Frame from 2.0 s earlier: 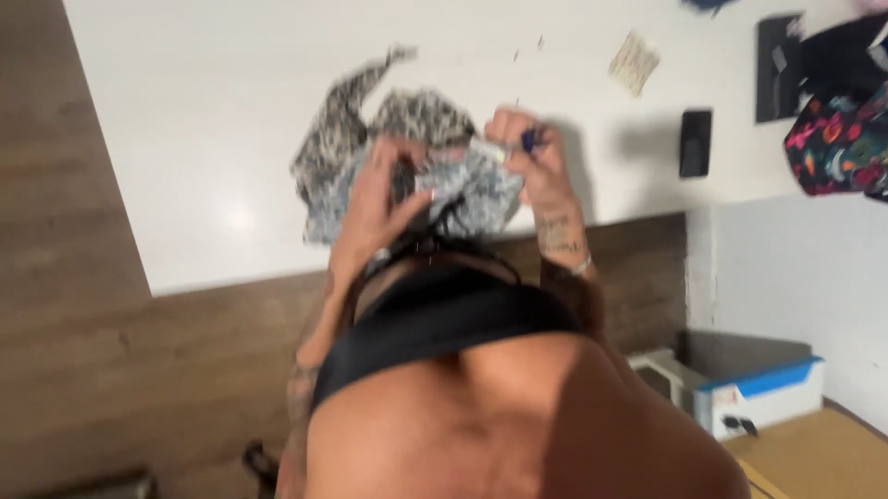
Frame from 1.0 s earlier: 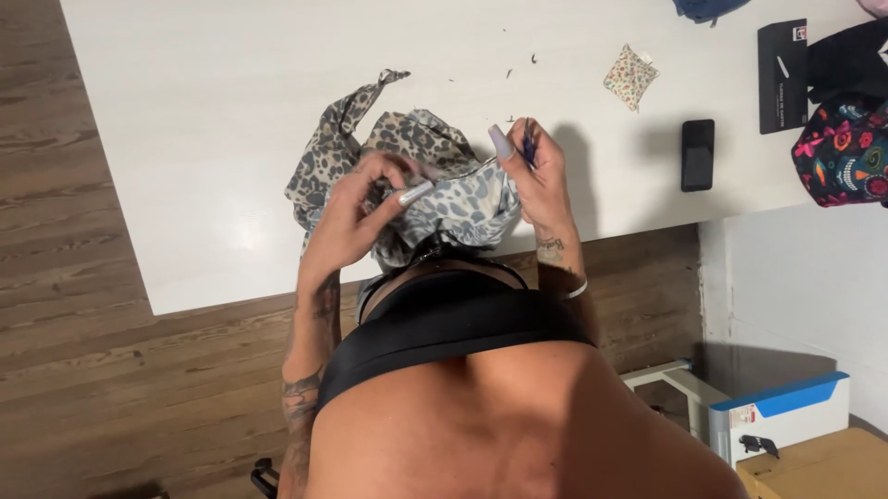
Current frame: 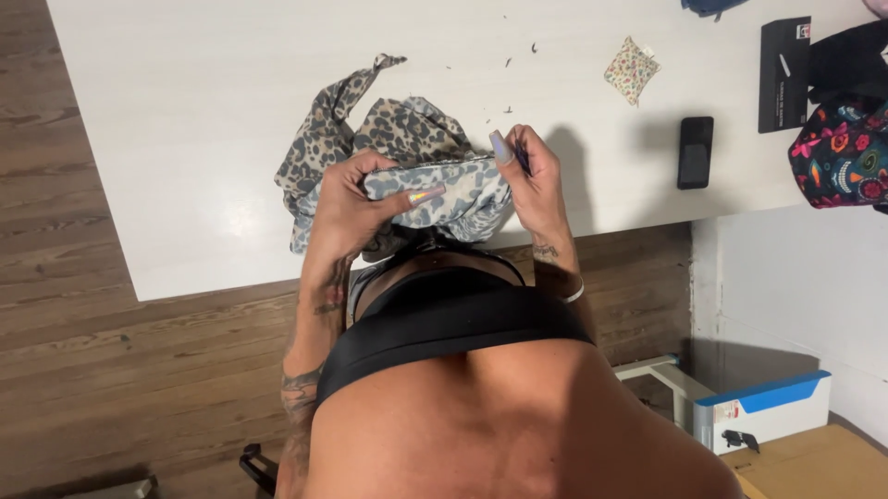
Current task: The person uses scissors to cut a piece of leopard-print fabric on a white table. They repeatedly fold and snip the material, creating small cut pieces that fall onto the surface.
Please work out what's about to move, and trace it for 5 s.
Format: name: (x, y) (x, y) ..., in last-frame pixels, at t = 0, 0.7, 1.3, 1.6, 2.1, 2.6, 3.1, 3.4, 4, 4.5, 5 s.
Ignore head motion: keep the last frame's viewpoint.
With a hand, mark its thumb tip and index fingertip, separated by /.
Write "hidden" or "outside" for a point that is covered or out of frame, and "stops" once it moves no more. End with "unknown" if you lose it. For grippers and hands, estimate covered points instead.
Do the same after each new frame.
small purple-handled scissors: (522, 158) (538, 173) (552, 199) (555, 180) (505, 196) (481, 213) (478, 209) (477, 211) (478, 214) (488, 209) (474, 210)
left hand: (421, 195)/(402, 178) (419, 195)/(417, 178) (431, 199)/(428, 184) (429, 201)/(427, 191) (434, 219)/(442, 214) (440, 222)/(449, 216) (445, 224)/(459, 217) (443, 224)/(457, 216) (443, 225)/(454, 218) (441, 225)/(451, 215) (450, 227)/(456, 223)
right hand: (498, 143)/(510, 167) (506, 162)/(521, 175) (520, 189)/(533, 184) (536, 174)/(535, 173) (508, 209)/(503, 201) (483, 223)/(489, 219) (479, 213)/(484, 218) (477, 216)/(485, 222) (481, 218)/(488, 227) (489, 216)/(494, 218) (477, 217)/(483, 221)

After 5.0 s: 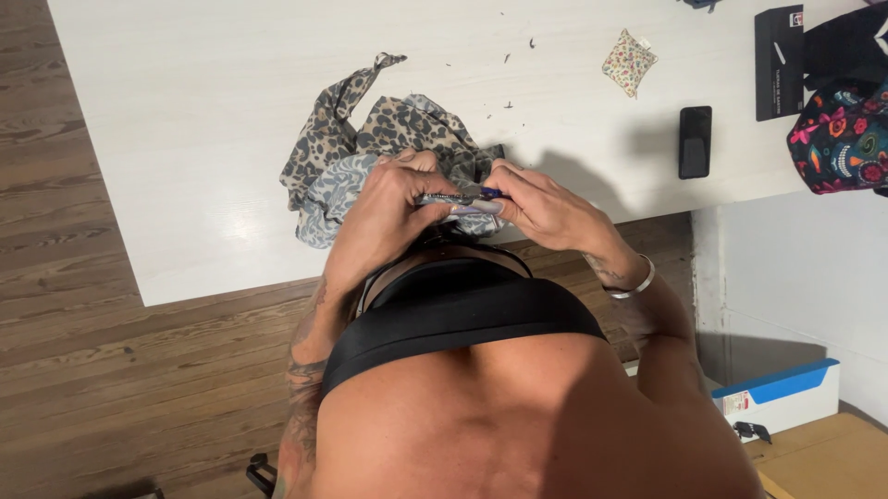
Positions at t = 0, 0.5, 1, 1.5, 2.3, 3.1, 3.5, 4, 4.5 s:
small purple-handled scissors: (484, 193) (484, 194) (494, 201) (490, 202) (481, 200) (507, 178) (554, 153) (561, 155) (533, 183)
left hand: (460, 209)/(467, 205) (461, 209)/(464, 205) (462, 211)/(462, 208) (458, 213)/(456, 209) (459, 216)/(460, 210) (449, 201)/(454, 171) (421, 200)/(412, 167) (410, 177)/(419, 172) (396, 165)/(398, 197)
right hand: (488, 198)/(493, 204) (490, 199)/(499, 205) (495, 208)/(503, 210) (495, 208)/(502, 214) (481, 211)/(496, 207) (475, 200)/(488, 181) (510, 169)/(534, 157) (516, 173)/(540, 161) (510, 199)/(516, 193)

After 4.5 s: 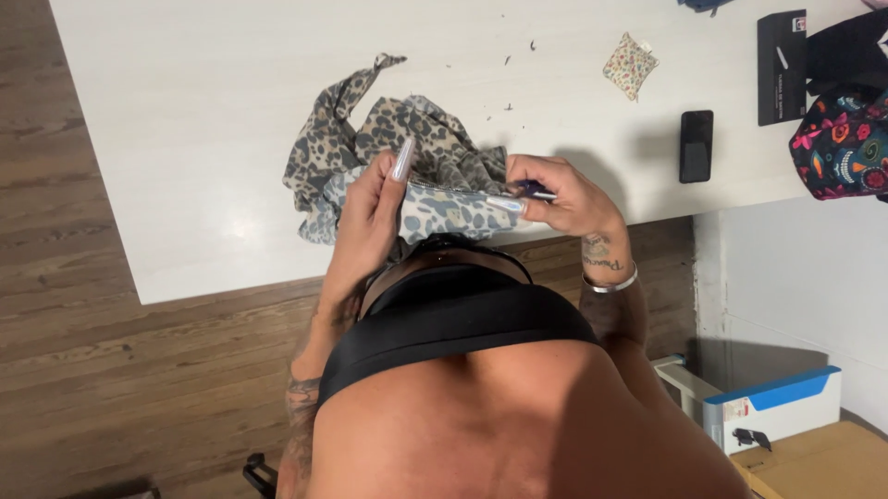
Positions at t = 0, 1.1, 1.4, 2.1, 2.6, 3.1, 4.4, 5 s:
small purple-handled scissors: (533, 189) (546, 169) (549, 170) (496, 187) stops
left hand: (397, 169)/(398, 201) (437, 206)/(429, 187) (434, 201)/(434, 184) (445, 209)/(450, 192) (449, 211)/(457, 195) (449, 213)/(457, 198) stops
right hand: (510, 204)/(517, 198) (515, 179)/(528, 173) (514, 183)/(528, 172) (508, 191)/(501, 201) (501, 191)/(503, 208) (500, 190)/(498, 206) (496, 198)/(505, 211) (505, 197)/(509, 208)

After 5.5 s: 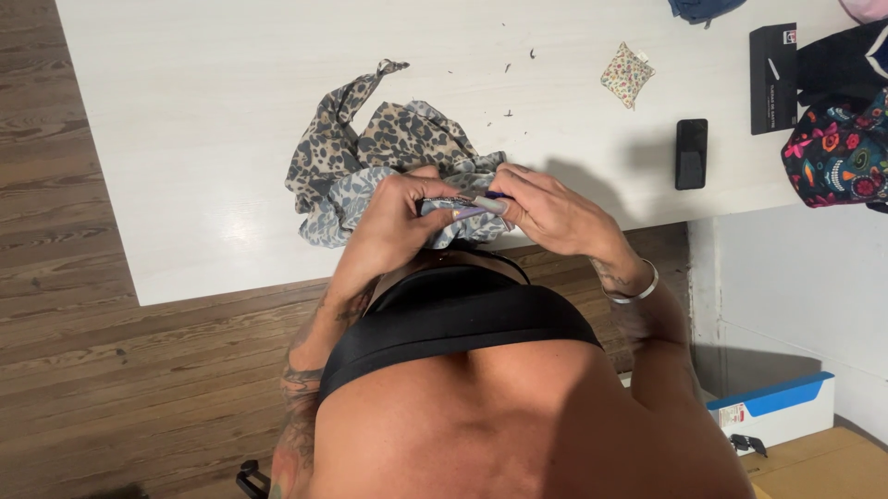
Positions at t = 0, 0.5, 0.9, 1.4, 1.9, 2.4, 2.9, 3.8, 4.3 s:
leopard-print fabric: (397, 169) (398, 170) (397, 169) (395, 169) (392, 171) (391, 170) (396, 170) (414, 161) (415, 159)
small purple-handled scissors: (487, 197) (488, 196) (489, 191) (501, 195) (487, 189) (489, 188) (526, 152) (560, 162) (558, 157)
left hand: (460, 213)/(471, 197) (463, 213)/(472, 195) (468, 212)/(473, 193) (466, 210)/(474, 193) (465, 212)/(471, 198) (474, 212)/(480, 197) (471, 209)/(477, 192) (424, 182)/(433, 192) (440, 179)/(447, 164)
right hand: (491, 201)/(500, 209) (495, 199)/(502, 210) (498, 196)/(508, 211) (506, 202)/(514, 213) (490, 199)/(502, 203) (493, 196)/(507, 203) (492, 209)/(504, 163) (530, 167)/(538, 166) (531, 163)/(534, 166)

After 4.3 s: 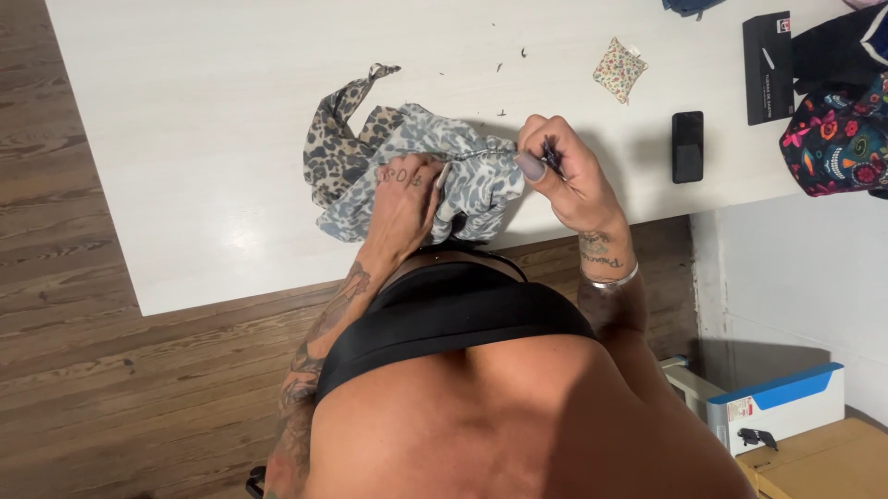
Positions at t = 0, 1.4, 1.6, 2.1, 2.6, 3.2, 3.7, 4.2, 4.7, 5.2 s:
leopard-print fabric: (412, 164) (412, 150) (417, 145) (412, 150) (414, 151) (414, 148) (411, 155) stops
small purple-handled scissors: (552, 157) (545, 159) (524, 152) (491, 156) (482, 181) (491, 157) (492, 149) (500, 151) (478, 188) (476, 177)
left hand: (438, 182)/(444, 167) (406, 178)/(387, 171) (411, 174)/(394, 167) (405, 167)/(385, 164) (399, 155)/(382, 158) (399, 157)/(383, 161) (393, 168)/(370, 161) (399, 191)/(395, 174) (410, 197)/(413, 179) (389, 197)/(385, 166)
right hand: (526, 163)/(530, 166) (509, 160)/(524, 149) (481, 181)/(481, 143) (481, 165)/(472, 164) (470, 167)/(458, 167) (450, 178)/(459, 141) (459, 173)/(467, 152) (468, 172)/(474, 153) (447, 201)/(456, 173) (470, 160)/(463, 169)

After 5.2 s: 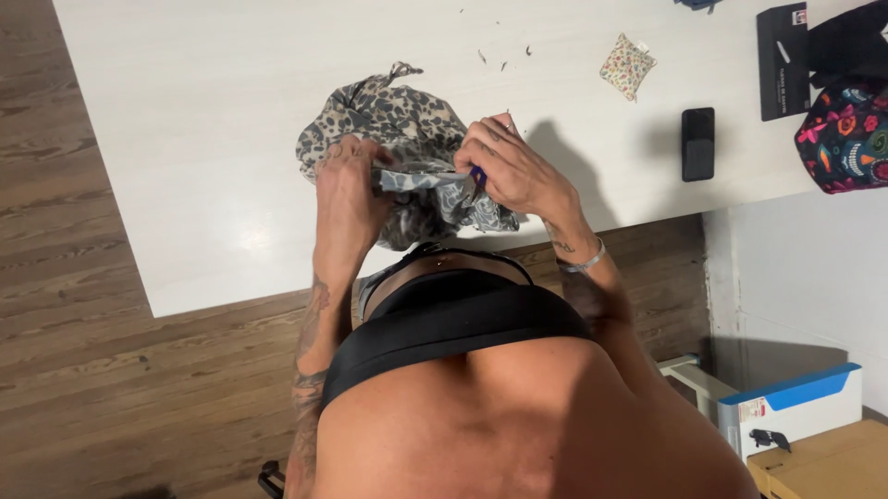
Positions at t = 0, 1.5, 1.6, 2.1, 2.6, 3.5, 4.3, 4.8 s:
small purple-handled scissors: (477, 179) (474, 162) (482, 142) (486, 195) (472, 223) (496, 228) stops
left hand: (391, 199)/(386, 168) (440, 200)/(440, 190) (437, 198)/(438, 192) (416, 207)/(414, 197) (413, 203)/(413, 198) (426, 206)/(432, 202) (437, 206)/(442, 201) (438, 205)/(445, 200)
right hand: (471, 162)/(465, 171) (459, 172)/(463, 168) (465, 153)/(459, 145) (493, 187)/(478, 194) (474, 191)/(466, 216) (494, 207)/(494, 221) (487, 213)/(488, 233) (490, 220)/(488, 225)

